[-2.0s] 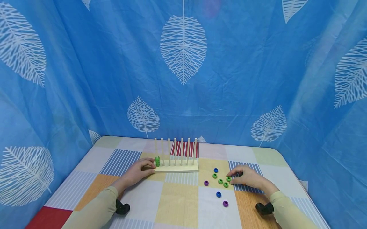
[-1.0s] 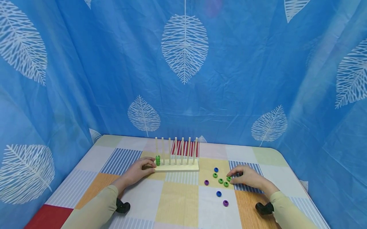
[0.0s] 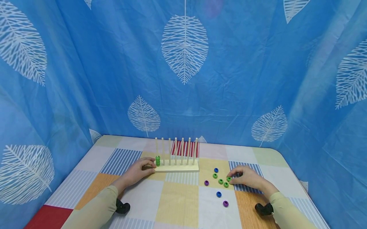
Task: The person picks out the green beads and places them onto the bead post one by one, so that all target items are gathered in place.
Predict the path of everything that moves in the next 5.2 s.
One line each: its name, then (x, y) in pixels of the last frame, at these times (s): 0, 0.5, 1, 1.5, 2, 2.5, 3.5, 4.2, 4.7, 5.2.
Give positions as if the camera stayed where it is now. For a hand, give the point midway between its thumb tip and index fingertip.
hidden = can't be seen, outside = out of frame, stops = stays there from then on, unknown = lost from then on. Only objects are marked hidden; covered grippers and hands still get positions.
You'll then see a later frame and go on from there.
green bead: (229, 179) (228, 179) (231, 171) (229, 162) (222, 155) (215, 147) (197, 137) (181, 135) (172, 135) (163, 135)
right hand: (230, 180) (230, 180) (232, 172) (231, 164) (224, 157) (217, 149) (199, 138) (183, 136) (173, 136) (164, 136)

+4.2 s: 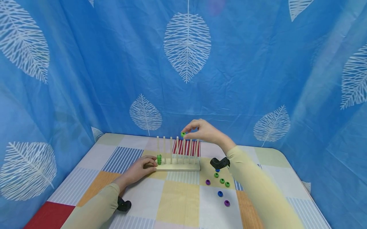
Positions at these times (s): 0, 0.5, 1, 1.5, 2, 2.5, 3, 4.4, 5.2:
green bead: (183, 134) (174, 134) (165, 134) (159, 134) (158, 135) (157, 136) (157, 137) (159, 154) (159, 154)
right hand: (184, 135) (175, 135) (165, 135) (160, 135) (159, 136) (158, 137) (158, 138) (162, 136) (180, 134)

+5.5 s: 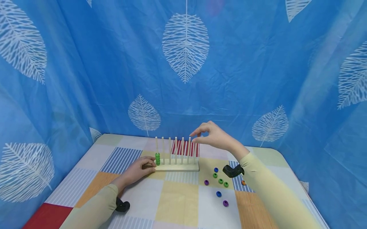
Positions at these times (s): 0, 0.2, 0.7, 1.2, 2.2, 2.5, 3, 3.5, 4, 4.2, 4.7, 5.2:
right hand: (193, 139) (201, 145) (220, 165) (227, 180) (229, 184) stops

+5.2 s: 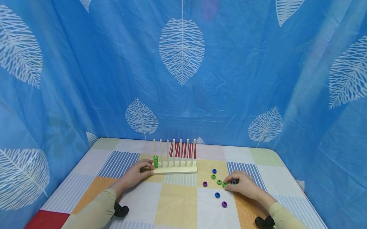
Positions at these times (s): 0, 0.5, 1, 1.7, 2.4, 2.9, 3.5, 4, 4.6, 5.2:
green bead: (225, 184) (225, 167) (214, 149) (194, 140) (173, 138) (162, 137) (156, 137) (154, 138) (154, 139) (155, 155)
right hand: (226, 185) (227, 169) (216, 152) (195, 142) (173, 139) (163, 139) (156, 139) stops

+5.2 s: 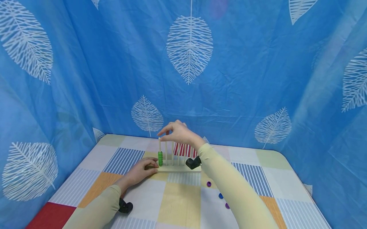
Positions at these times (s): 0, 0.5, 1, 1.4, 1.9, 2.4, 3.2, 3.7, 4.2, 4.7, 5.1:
right hand: (160, 138) (163, 136) (175, 134) (190, 136) (205, 152) (215, 166) (224, 180) (226, 182) stops

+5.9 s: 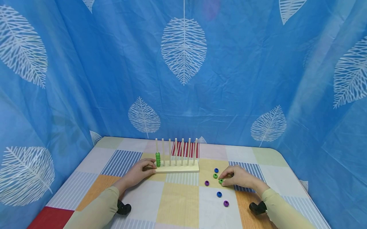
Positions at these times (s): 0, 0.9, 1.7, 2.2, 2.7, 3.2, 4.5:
green bead: (221, 181) (221, 181) (223, 170) (219, 155) (210, 146) (202, 139) (175, 133)
right hand: (222, 182) (222, 182) (225, 171) (221, 156) (211, 147) (203, 140) (177, 134)

